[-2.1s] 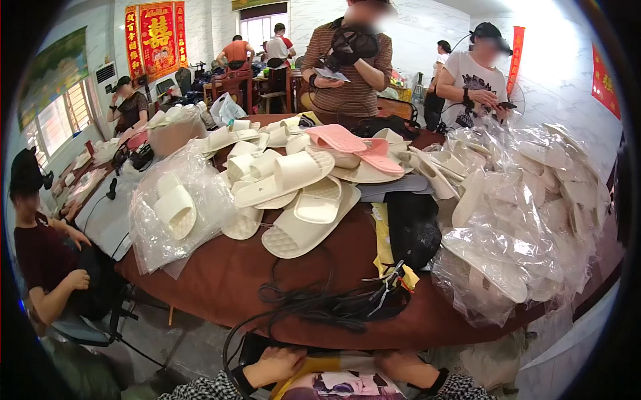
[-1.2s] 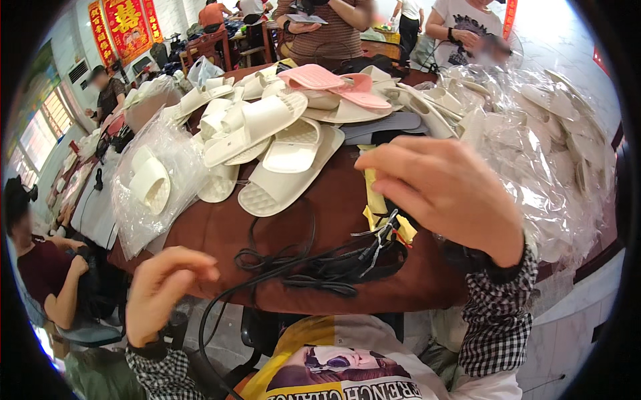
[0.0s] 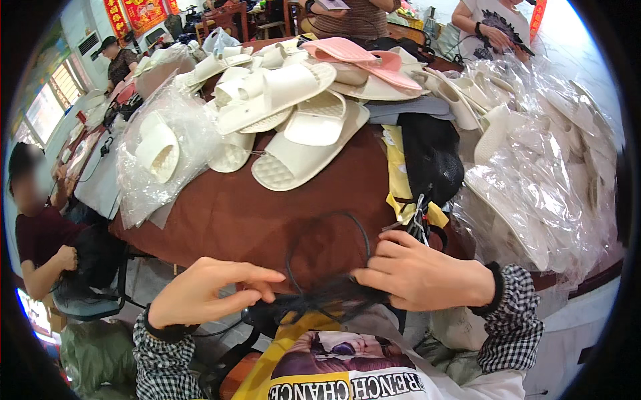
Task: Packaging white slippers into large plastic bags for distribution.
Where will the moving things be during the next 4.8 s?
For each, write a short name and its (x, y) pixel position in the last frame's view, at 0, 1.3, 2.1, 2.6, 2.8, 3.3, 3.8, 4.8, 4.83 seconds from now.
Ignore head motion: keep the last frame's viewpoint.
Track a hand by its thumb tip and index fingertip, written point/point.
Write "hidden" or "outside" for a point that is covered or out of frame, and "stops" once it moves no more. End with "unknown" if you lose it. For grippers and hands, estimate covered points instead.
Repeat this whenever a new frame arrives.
bundle of black cables: (330, 290) (366, 305) (373, 312) (354, 310) (346, 309) (344, 304) (354, 314) (413, 305) (411, 305)
left hand: (255, 297)/(278, 274) (292, 351)/(323, 318) (267, 339)/(289, 320) (314, 348)/(309, 264) (266, 312)/(272, 269) (247, 334)/(263, 331) (201, 356)/(239, 349) (131, 328)/(154, 309) (142, 325)/(165, 307)
right hand: (392, 294)/(356, 272) (378, 339)/(364, 323) (412, 367)/(397, 375) (320, 394)/(289, 387) (381, 330)/(369, 307) (380, 307)/(371, 291) (388, 315)/(379, 304) (500, 297)/(510, 271) (501, 303)/(510, 270)

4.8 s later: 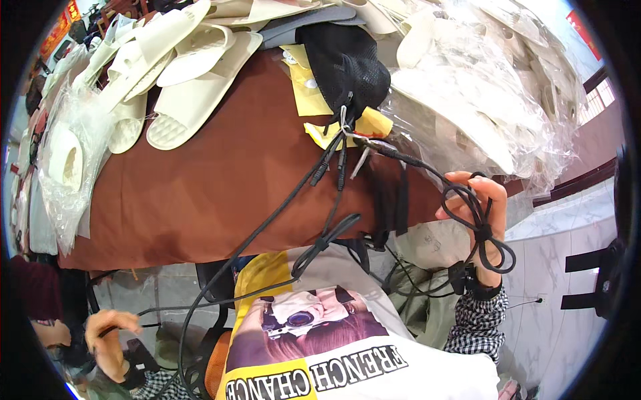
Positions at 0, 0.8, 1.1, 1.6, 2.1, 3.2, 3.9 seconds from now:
bundle of black cables: (335, 238) (328, 236) (329, 237) (319, 239) (317, 233) (323, 237) (313, 232)
left hand: (100, 345)/(112, 316) (151, 278)/(170, 270) (159, 275)/(163, 263) (188, 284)/(192, 284) (185, 286)/(186, 268) (281, 277)/(286, 265) (266, 279)/(262, 272)
right hand: (472, 213)/(472, 173) (406, 262)/(393, 276) (389, 281)/(386, 273) (444, 286)/(439, 285) (437, 231)/(420, 217) (391, 268)/(378, 262) (396, 262)/(375, 252)

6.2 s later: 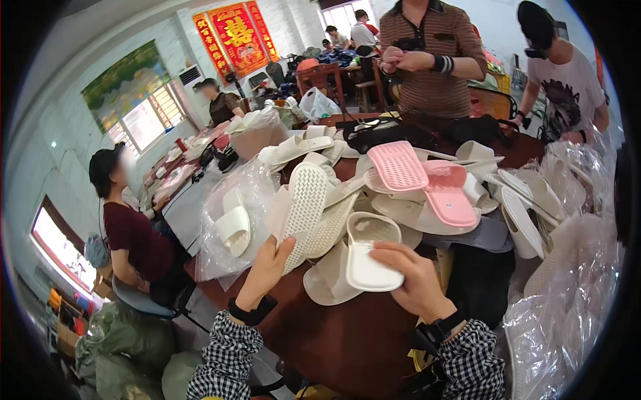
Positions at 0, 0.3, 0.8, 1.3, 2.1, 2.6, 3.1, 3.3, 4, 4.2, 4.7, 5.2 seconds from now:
white slide slipper: (301, 215) (280, 240) (251, 266) (394, 329) (435, 323) (469, 317) (463, 313) (452, 314) (457, 322) (438, 336) (442, 314) (456, 315)
white slide slipper: (374, 252) (402, 256) (365, 268) (388, 286) (388, 286) (387, 248) (376, 229) (356, 229) (406, 305) (407, 293) (303, 241) (332, 270)
left hand: (290, 240)/(288, 231) (261, 261)/(292, 244) (209, 273)/(274, 258) (374, 357)/(379, 327) (359, 302)/(376, 265) (360, 287)/(361, 263) (343, 277)/(339, 247) (328, 277)/(310, 254) (376, 315)/(409, 275) (388, 317)/(419, 278) (273, 252)/(296, 219) (334, 289)/(298, 249)
right hand: (387, 276)/(376, 254) (384, 291)/(392, 261) (349, 324)/(331, 306) (442, 321)/(394, 274) (495, 269)/(414, 268) (524, 265)/(441, 272) (529, 269)/(450, 255) (520, 271)/(439, 258) (510, 285)/(428, 271) (505, 290)/(415, 283) (506, 274)/(440, 254) (516, 270)/(463, 248)

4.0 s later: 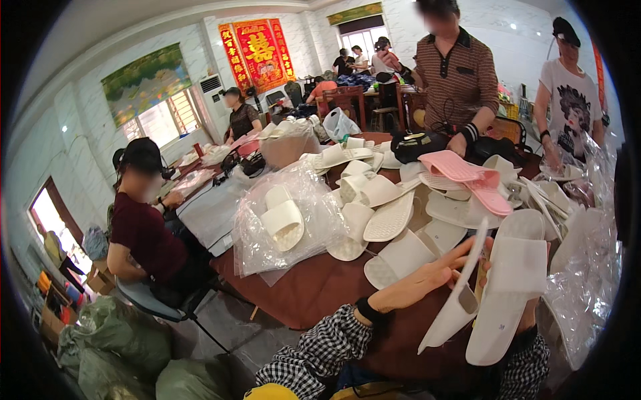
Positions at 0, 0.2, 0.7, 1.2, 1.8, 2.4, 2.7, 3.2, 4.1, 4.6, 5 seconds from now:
white slide slipper: (511, 283) (504, 292) (496, 282) (504, 280) (502, 274) (494, 277) (493, 275) (463, 285) (372, 287) (404, 275) (409, 281)
white slide slipper: (456, 290) (453, 282) (367, 232) (402, 253) (436, 329) (451, 326) (432, 323) (427, 345) (430, 323) (452, 301) (441, 315)
left hand: (456, 278)/(472, 247) (462, 283)/(472, 257) (352, 234)/(367, 208) (407, 270)/(377, 231) (386, 317)/(407, 301) (470, 346)/(474, 328) (429, 321)/(426, 309) (437, 337)/(450, 284) (364, 289)/(364, 258) (386, 280)/(397, 233) (390, 282)/(394, 254)
right hand: (543, 246)/(485, 243) (544, 242)/(480, 249) (539, 239)/(490, 231) (545, 236)/(507, 222) (540, 228)/(503, 228) (527, 239)/(488, 250) (526, 237)/(489, 246) (475, 266)/(498, 226) (440, 326)/(445, 284) (470, 307)/(473, 259) (462, 313)/(468, 272)

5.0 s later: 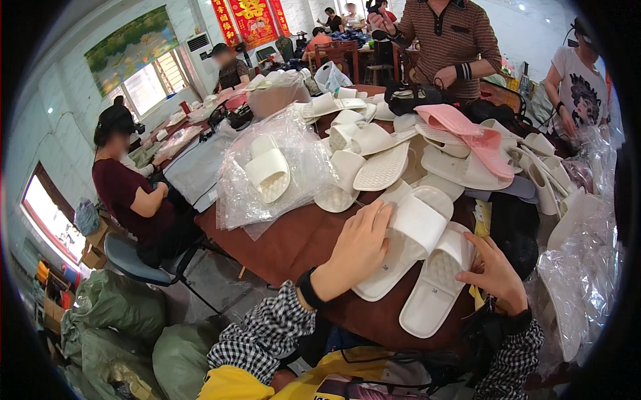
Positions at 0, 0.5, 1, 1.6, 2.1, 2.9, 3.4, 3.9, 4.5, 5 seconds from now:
white slide slipper: (406, 240) (386, 252) stops
white slide slipper: (439, 280) (434, 274) (407, 299) stops
left hand: (385, 239)/(391, 208) (411, 295)/(409, 251) (431, 300)/(438, 264) (421, 299)/(432, 276) (160, 240)/(153, 242) (203, 307)/(194, 314) (207, 304)/(208, 304) (205, 310)/(196, 311) (205, 312)/(200, 313) (164, 259)/(174, 257)
right hand: (460, 280)/(468, 236) (466, 268)/(470, 231) (484, 242)/(476, 232) (486, 240)/(479, 238) (470, 253)/(460, 249) (485, 248)/(476, 243) (483, 247)/(473, 244) (478, 255)/(471, 248) (480, 252)/(472, 247) (472, 254)/(465, 248)

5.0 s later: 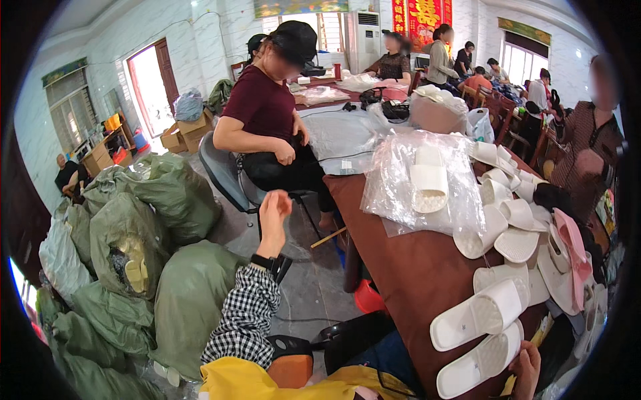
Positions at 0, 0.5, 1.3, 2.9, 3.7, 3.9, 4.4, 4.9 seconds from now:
left hand: (275, 192)/(285, 197) (390, 170)/(395, 207) (376, 171)/(384, 198) (258, 250)/(247, 245) (285, 257)/(284, 262) (318, 258)/(319, 266) (439, 357)/(473, 334) (467, 364)/(495, 341)
right hand: (523, 351)/(520, 344) (523, 351)/(519, 346) (525, 353)/(521, 347) (527, 349)/(523, 342) (523, 355)/(521, 349) (513, 356)/(516, 343) (496, 369)/(517, 338) (503, 366)/(516, 343)

